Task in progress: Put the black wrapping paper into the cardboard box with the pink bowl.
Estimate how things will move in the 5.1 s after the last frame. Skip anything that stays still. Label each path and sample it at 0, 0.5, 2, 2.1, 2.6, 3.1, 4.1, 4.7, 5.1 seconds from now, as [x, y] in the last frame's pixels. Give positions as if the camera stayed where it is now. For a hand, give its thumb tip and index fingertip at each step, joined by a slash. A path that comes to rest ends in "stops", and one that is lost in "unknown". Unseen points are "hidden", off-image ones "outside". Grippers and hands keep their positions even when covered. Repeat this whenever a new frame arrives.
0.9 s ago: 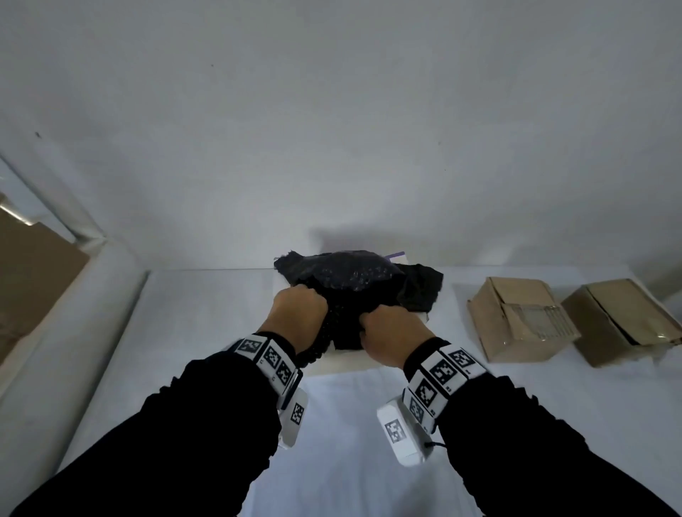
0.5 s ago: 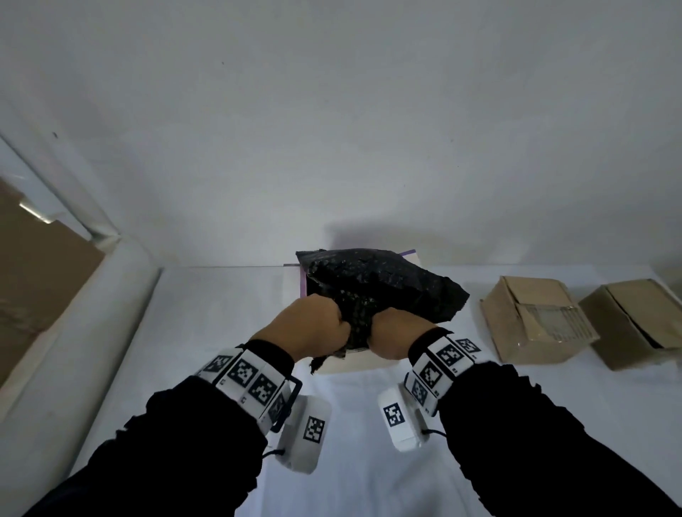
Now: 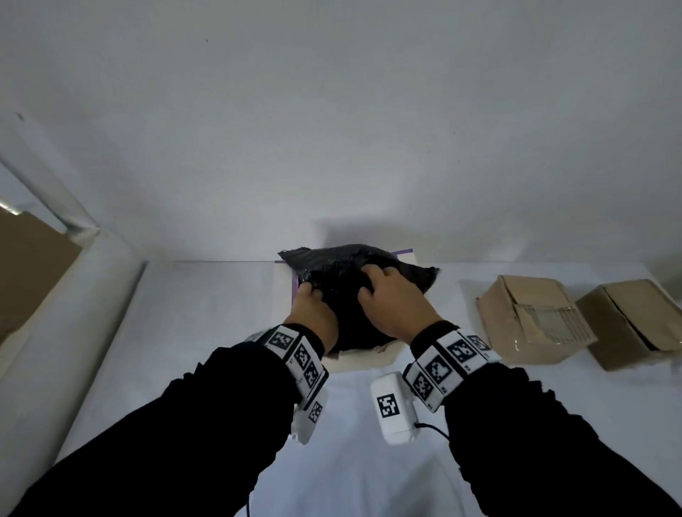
black wrapping paper: [352, 290] [343, 290] [345, 304] [345, 304] [350, 299] [340, 305] [352, 306] [349, 307] [351, 313]
cardboard box with purple lining: [357, 333] [357, 333] [357, 333] [357, 333] [357, 333] [357, 333] [353, 319] [347, 312] [351, 312]
left hand: [330, 338]/[324, 325] [330, 316]/[335, 261] [329, 327]/[327, 287] [324, 322]/[321, 297] [330, 342]/[334, 317] [333, 328]/[325, 269] [309, 297]/[319, 294] [322, 299]/[307, 259] [321, 305]/[317, 260]
right hand: [363, 286]/[365, 270] [354, 299]/[349, 286] [366, 321]/[356, 292] [369, 316]/[358, 295] [366, 336]/[360, 322] [361, 314]/[348, 284] [394, 293]/[389, 285] [387, 290]/[383, 253] [387, 255]/[378, 256]

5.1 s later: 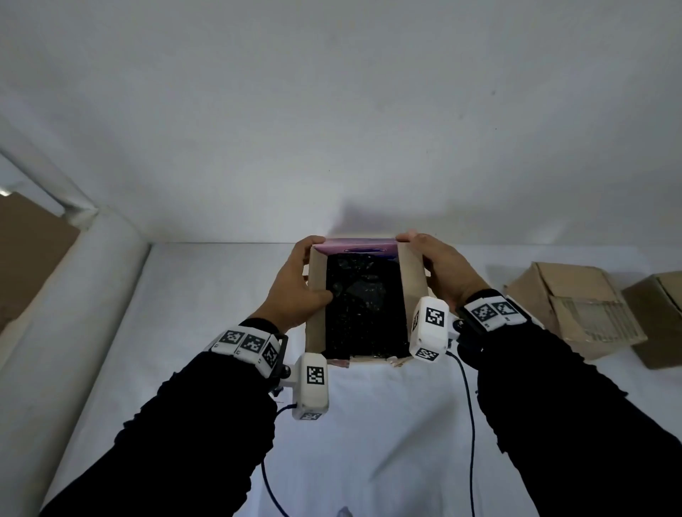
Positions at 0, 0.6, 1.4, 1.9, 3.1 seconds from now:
black wrapping paper: [364, 304] [366, 322] [372, 365] [372, 368] hidden
cardboard box with purple lining: [364, 304] [368, 314] [365, 339] [371, 350] [365, 340]
left hand: [331, 295]/[327, 245] [330, 310]/[304, 240] [316, 342]/[300, 309] [337, 370]/[321, 368] [332, 388]/[326, 364]
right hand: [406, 240]/[396, 241] [413, 254]/[423, 236] [396, 340]/[411, 288] [404, 352]/[422, 310] [426, 361]/[426, 346]

